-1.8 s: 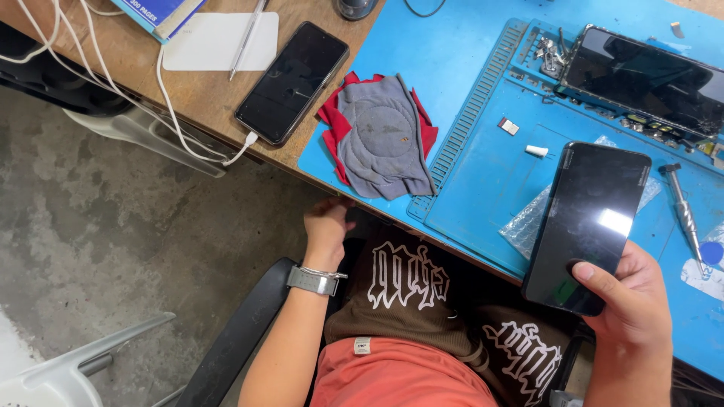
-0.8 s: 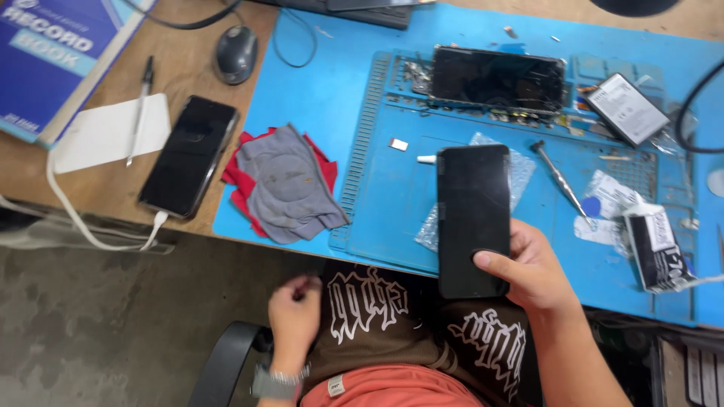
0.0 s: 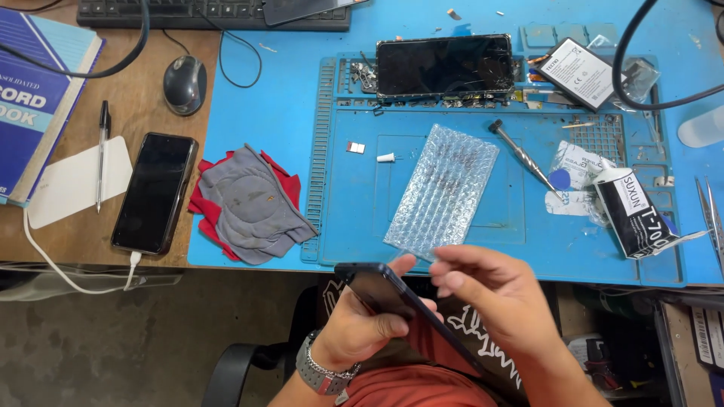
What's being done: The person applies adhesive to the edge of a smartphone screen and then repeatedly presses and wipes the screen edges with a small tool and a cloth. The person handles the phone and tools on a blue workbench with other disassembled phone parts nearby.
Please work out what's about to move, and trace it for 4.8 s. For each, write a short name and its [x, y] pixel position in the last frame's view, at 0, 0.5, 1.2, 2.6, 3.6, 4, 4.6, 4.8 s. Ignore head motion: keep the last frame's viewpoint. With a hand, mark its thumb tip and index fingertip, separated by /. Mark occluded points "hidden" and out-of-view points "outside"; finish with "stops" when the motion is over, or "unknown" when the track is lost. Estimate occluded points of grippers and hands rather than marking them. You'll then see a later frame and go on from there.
black Infinix smartphone: [405, 308] [399, 295] [393, 282] stops
left hand: [403, 324]/[410, 261] [424, 322]/[419, 258] [400, 299]/[394, 251] [414, 291]/[392, 258] [417, 291]/[395, 259] [417, 291]/[395, 259] [415, 292]/[397, 262] [417, 293]/[399, 265]
right hand: [445, 278]/[438, 252] [427, 265]/[426, 263] [454, 285]/[448, 290] [438, 289]/[438, 299] [437, 292]/[437, 304] stops

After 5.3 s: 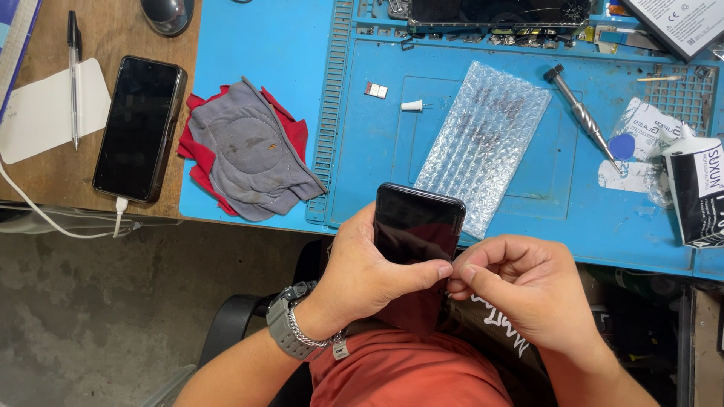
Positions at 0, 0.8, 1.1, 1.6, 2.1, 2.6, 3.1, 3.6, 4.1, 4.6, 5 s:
black Infinix smartphone: [413, 253] [423, 271] [421, 283] [390, 279] [420, 330] [412, 336] [403, 343] [398, 345] [411, 264] [515, 151] [509, 153]
left hand: [448, 265]/[424, 226] [438, 281]/[434, 237] [437, 292]/[440, 255] [426, 303]/[429, 281] [438, 347]/[449, 352] [417, 380]/[444, 369] [427, 382]/[447, 382] [424, 362]/[440, 362] [427, 276]/[422, 250] [255, 217]/[260, 211] [263, 213]/[262, 208]
right hand: [460, 268]/[460, 276] [474, 282]/[480, 290] [469, 291]/[472, 301] [495, 274]/[500, 264] [469, 338]/[477, 332] [480, 362]/[464, 350] [464, 372]/[449, 369] [460, 362]/[447, 332] [431, 311]/[417, 268] [515, 214]/[508, 168] [505, 212]/[502, 163]

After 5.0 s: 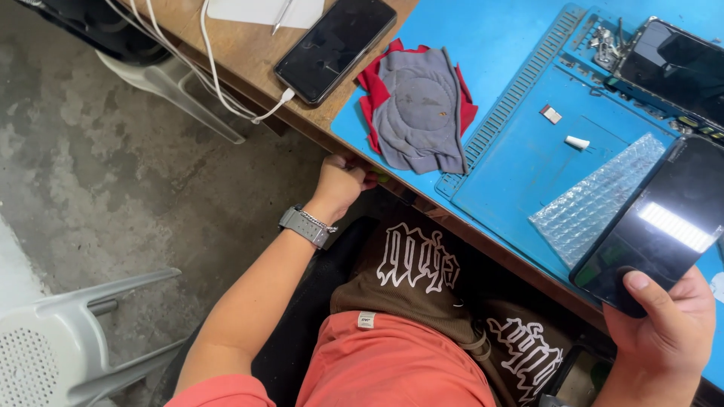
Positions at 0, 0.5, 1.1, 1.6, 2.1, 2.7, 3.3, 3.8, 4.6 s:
black Infinix smartphone: [662, 226] [655, 224] [655, 224] [655, 227] [663, 234] [556, 249] [534, 304] [547, 297] [612, 309]
left hand: [364, 170]/[367, 166] [371, 173]/[377, 173] [368, 176]/[373, 179] [369, 179]/[369, 175] [372, 181]/[371, 178] [539, 283]/[536, 240] [529, 315]/[562, 264] [553, 311]/[559, 272] [574, 88]/[573, 94]
right hand: [633, 274]/[642, 233] [636, 274]/[648, 226] [630, 274]/[642, 230] [627, 275]/[640, 232] [632, 282]/[636, 258] [559, 307]/[580, 262] [579, 274]/[557, 263] [649, 283]/[651, 278] [667, 350]/[671, 279]

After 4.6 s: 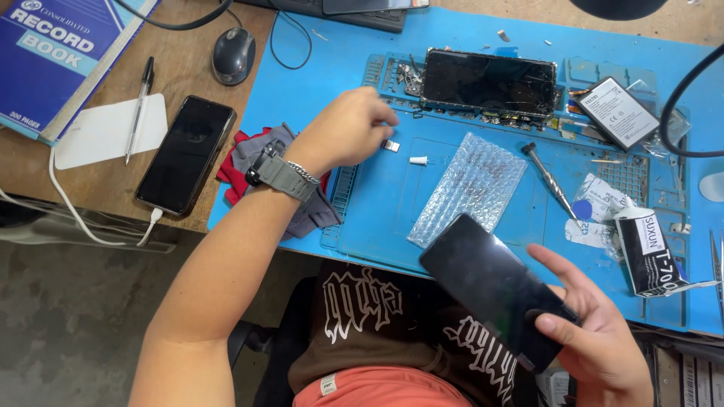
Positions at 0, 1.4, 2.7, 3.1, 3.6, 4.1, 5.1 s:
black Infinix smartphone: [498, 292] [515, 273] [497, 291] [489, 301] [491, 333] [502, 332] [479, 318]
small SIM card tray: [390, 146] [455, 225] hidden hidden hidden hidden hidden
left hand: [391, 128]/[396, 129] [464, 236]/[450, 235] [448, 267]/[449, 256] [422, 270]/[408, 272] [442, 248]/[438, 257] [463, 272]/[470, 253] [444, 254]/[463, 236]
right hand: [539, 314]/[533, 246] [553, 301]/[542, 248] [524, 323]/[523, 248] [517, 317]/[489, 258] [514, 343]/[475, 309] [517, 341]/[473, 307] [509, 337]/[479, 294]

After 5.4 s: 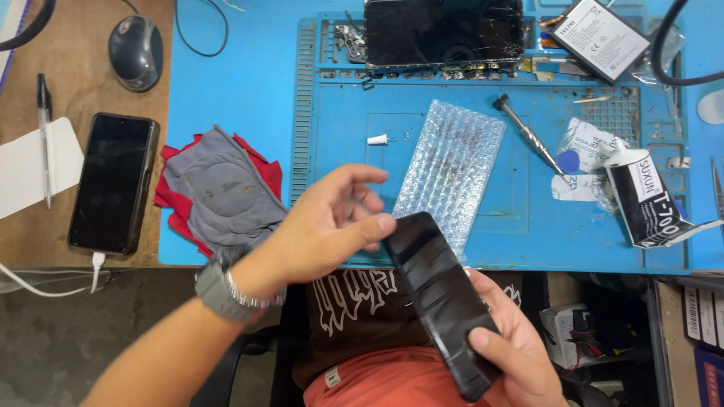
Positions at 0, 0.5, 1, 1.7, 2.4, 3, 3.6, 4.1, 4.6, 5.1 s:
black Infinix smartphone: [445, 303] [432, 287] [444, 271] [398, 261] [408, 262] stops
left hand: [389, 222]/[387, 182] [413, 262]/[416, 238] [391, 278]/[391, 255] [389, 326]/[411, 268] [424, 310]/[415, 296] [432, 314]/[417, 296] [435, 314]/[418, 292] [435, 316]/[419, 292] [436, 316]/[422, 295] [425, 306]/[416, 286]
right hand: [475, 331]/[457, 273] [452, 325]/[475, 257] [504, 275]/[546, 214] [511, 283]/[493, 273] [460, 313]/[456, 324] [448, 322]/[450, 333] [445, 322]/[447, 333] [446, 323]/[447, 333] [445, 326]/[449, 334] [439, 316]/[449, 329]

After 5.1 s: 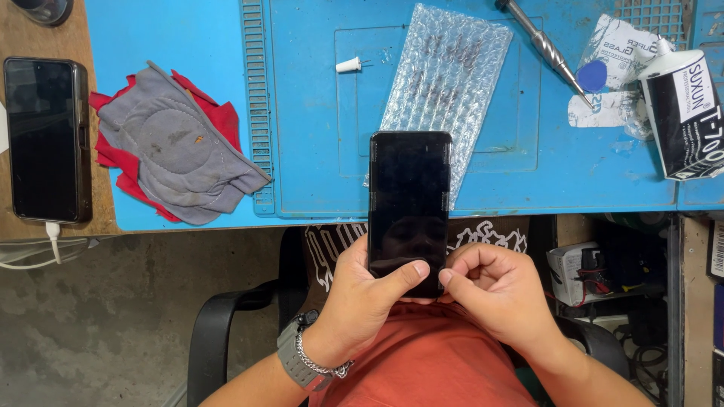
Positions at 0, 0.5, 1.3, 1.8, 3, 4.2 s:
black Infinix smartphone: [408, 215] [406, 215] [403, 226] [399, 256] [403, 392] [362, 368]
left hand: [426, 265]/[416, 243] [424, 266]/[417, 243] [409, 273]/[422, 248] [418, 322]/[430, 281] outside/[450, 405] [354, 371]/[403, 367]
right hand: [443, 273]/[454, 286] [443, 273]/[454, 284] [454, 288]/[455, 301] [465, 259]/[460, 275] [470, 368]/[471, 370] [472, 353]/[463, 319]

